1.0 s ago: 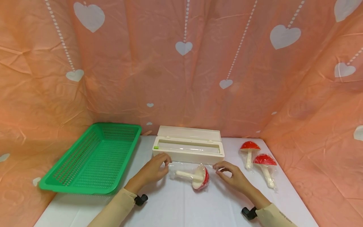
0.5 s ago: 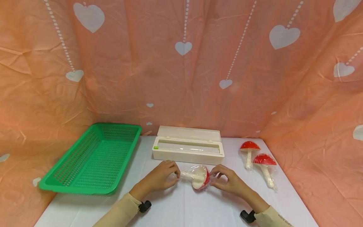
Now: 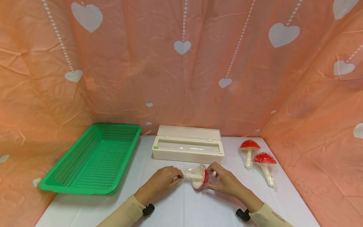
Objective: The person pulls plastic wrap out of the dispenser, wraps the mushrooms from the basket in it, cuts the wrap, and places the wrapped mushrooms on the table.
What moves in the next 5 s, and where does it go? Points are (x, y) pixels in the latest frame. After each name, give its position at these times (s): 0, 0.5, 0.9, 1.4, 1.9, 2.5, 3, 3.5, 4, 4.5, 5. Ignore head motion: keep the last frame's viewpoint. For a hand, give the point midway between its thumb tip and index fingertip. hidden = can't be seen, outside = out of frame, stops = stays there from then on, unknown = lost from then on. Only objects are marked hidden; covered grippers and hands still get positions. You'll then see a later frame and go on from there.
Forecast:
red-capped toy mushroom: (196, 177) (195, 176) (194, 175) (194, 176) (195, 174) (195, 174) (194, 173) (191, 172) (191, 171) (190, 168) (189, 168)
sheet of clear plastic wrap: (194, 175) (194, 174) (193, 175) (192, 177) (193, 175) (195, 175) (194, 173) (191, 172) (191, 172) (190, 170) (187, 172)
left hand: (179, 180) (182, 176) (183, 181) (181, 184) (188, 165) (192, 175) (190, 173) (180, 176) (178, 174) (178, 173) (179, 175)
right hand: (204, 181) (203, 179) (203, 174) (202, 175) (202, 174) (201, 173) (198, 174) (201, 169) (199, 173) (199, 168) (197, 167)

